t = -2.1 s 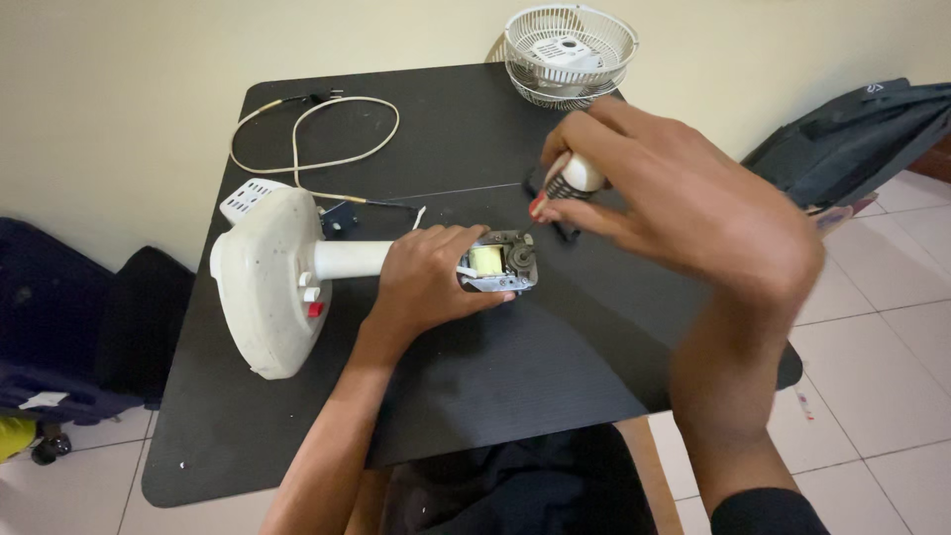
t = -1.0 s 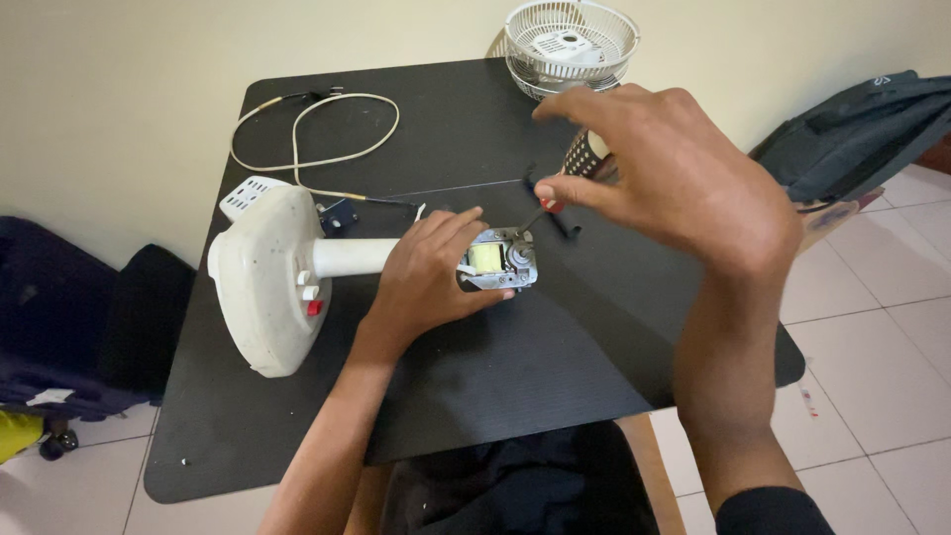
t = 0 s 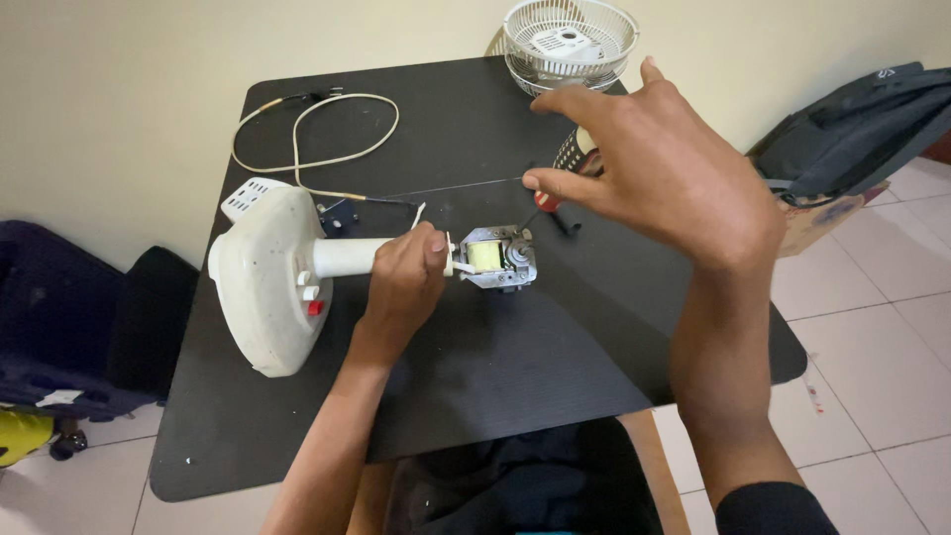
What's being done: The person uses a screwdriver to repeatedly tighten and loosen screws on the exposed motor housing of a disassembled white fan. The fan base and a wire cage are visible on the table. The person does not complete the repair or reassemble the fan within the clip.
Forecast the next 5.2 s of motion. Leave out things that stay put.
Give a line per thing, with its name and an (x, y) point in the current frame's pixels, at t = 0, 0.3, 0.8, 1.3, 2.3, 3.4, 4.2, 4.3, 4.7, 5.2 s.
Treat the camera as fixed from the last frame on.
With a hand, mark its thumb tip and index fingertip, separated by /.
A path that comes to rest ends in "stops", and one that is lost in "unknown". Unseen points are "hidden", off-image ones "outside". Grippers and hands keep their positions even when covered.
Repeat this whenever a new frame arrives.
flag-patterned screwdriver: (565, 169) (565, 169) (567, 170) (574, 182) (553, 198) (552, 197) (540, 187) (538, 187) (541, 178) (540, 176)
left hand: (438, 234)/(432, 260) (441, 232)/(446, 215) (469, 250)/(425, 201) (511, 307)/(479, 212) (504, 304)/(478, 224) stops
right hand: (531, 187)/(543, 101) (532, 188)/(546, 101) (533, 188)/(547, 103) (548, 149)/(604, 108) (546, 222)/(543, 178) (516, 173)/(560, 141) (489, 135)/(534, 87) (484, 123)/(523, 80) (495, 115)/(511, 15) (525, 98)/(511, 59)

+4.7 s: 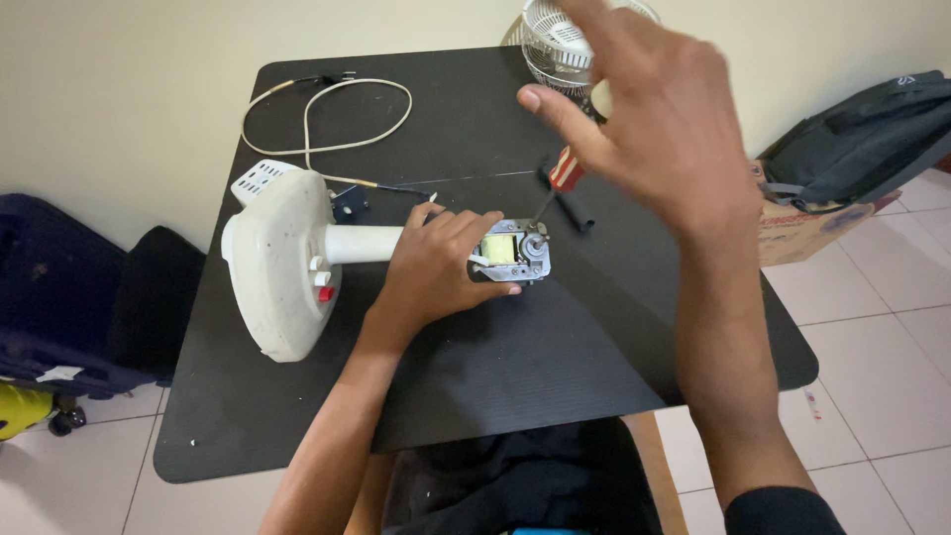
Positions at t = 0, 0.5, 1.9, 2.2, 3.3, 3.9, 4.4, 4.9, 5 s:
flag-patterned screwdriver: (569, 168) (569, 166) (583, 189) (581, 199) (593, 183) (581, 179) (567, 183) (592, 192) (586, 198)
right hand: (525, 100)/outside (558, 84)/(547, 42) (546, 162)/(588, 101) (584, 164)/(651, 164) (593, 155)/(629, 147) (574, 191)/(590, 130) (564, 199)/(568, 145) (578, 155)/(643, 148) (590, 178)/(649, 167)

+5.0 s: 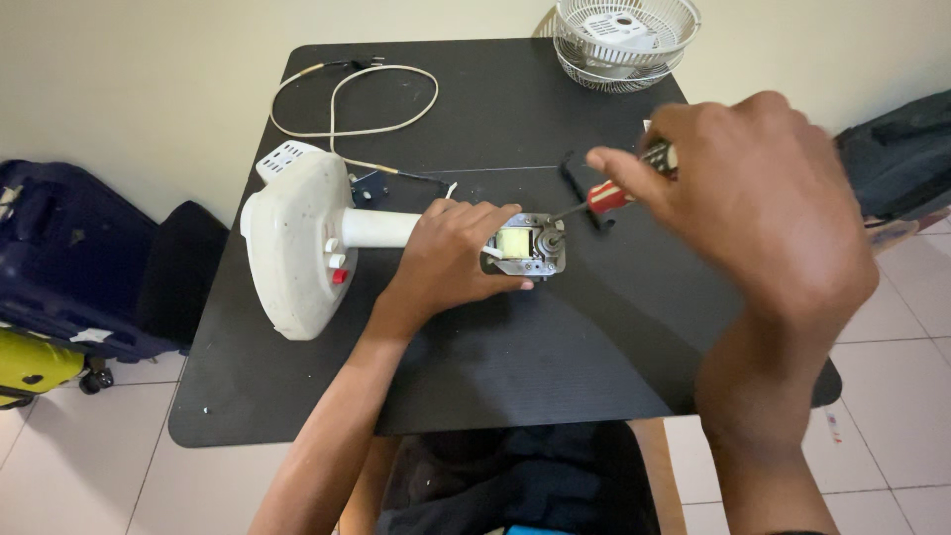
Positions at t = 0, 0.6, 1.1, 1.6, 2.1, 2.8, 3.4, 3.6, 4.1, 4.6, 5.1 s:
flag-patterned screwdriver: (614, 193) (617, 195) (611, 176) (617, 173) (600, 184) (581, 160) (581, 156) (578, 153) (578, 151) (586, 145) (589, 145)
right hand: (619, 173)/(682, 165) (617, 175)/(667, 153) (617, 155)/(639, 96) (604, 203)/(614, 124) (593, 178)/(621, 146) (606, 164)/(614, 86) (593, 134)/(625, 76) (592, 122)/(621, 55) (571, 120)/(615, 64) (627, 106)/(639, 59) (634, 96)/(638, 55)

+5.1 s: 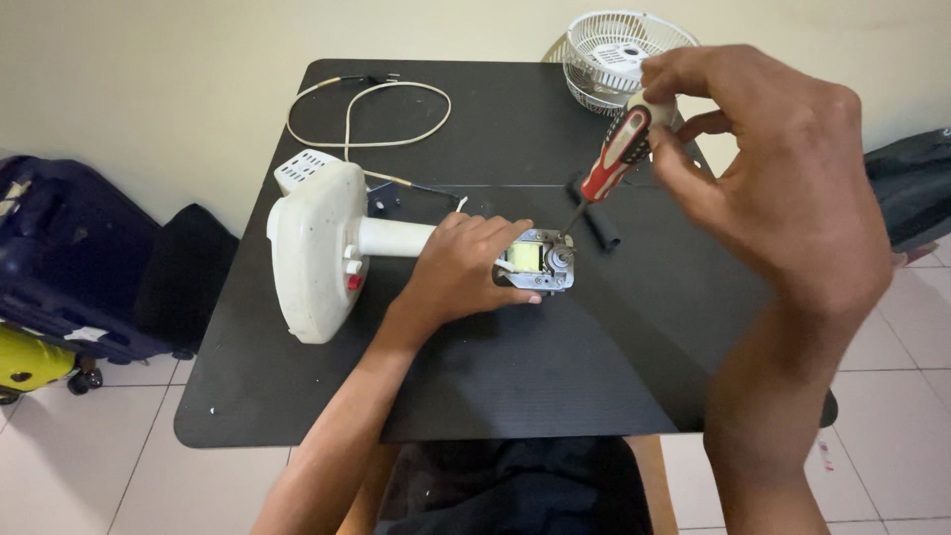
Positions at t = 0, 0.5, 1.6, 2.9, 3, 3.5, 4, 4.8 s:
right hand: (657, 121)/(664, 83) (629, 144)/(656, 96) (638, 129)/(661, 89) (646, 118)/(635, 88) (628, 128)/(641, 86) (649, 122)/(647, 67) (644, 117)/(650, 83) (618, 148)/(647, 82)

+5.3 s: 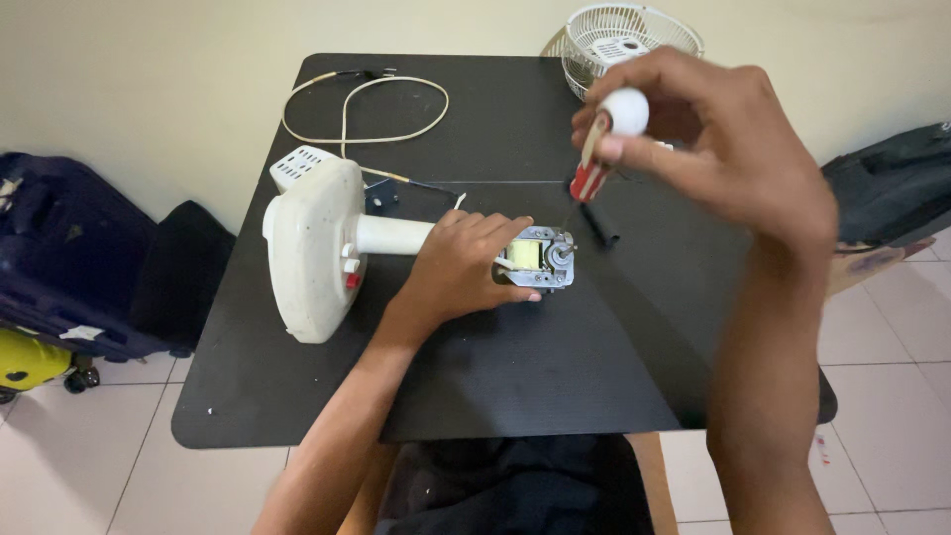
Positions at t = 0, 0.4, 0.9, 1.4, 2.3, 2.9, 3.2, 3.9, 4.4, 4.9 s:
flag-patterned screwdriver: (593, 166) (648, 163) (595, 222) stops
right hand: (600, 143)/(594, 96) (637, 79)/(622, 73) (557, 241)/(582, 236) (567, 243)/(559, 227) (571, 240)/(567, 227) (566, 242)/(558, 231) (555, 239)/(576, 231) (563, 238)/(563, 230) (563, 240)/(568, 232) (559, 237)/(572, 231)

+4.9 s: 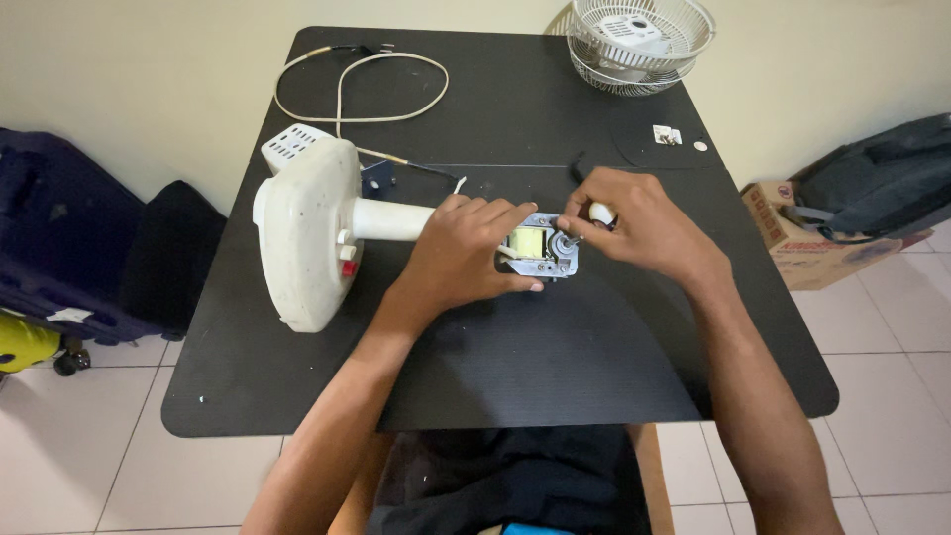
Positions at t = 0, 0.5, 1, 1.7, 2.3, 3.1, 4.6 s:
flag-patterned screwdriver: (603, 215) (606, 220) (607, 216) (610, 221) (608, 221) (605, 217) (676, 194)
right hand: (562, 223)/(575, 218) (565, 232)/(566, 219) (564, 218)/(568, 207) (570, 234)/(560, 218) (571, 232)/(562, 216) (563, 232)/(583, 218) (721, 122)/(709, 132)

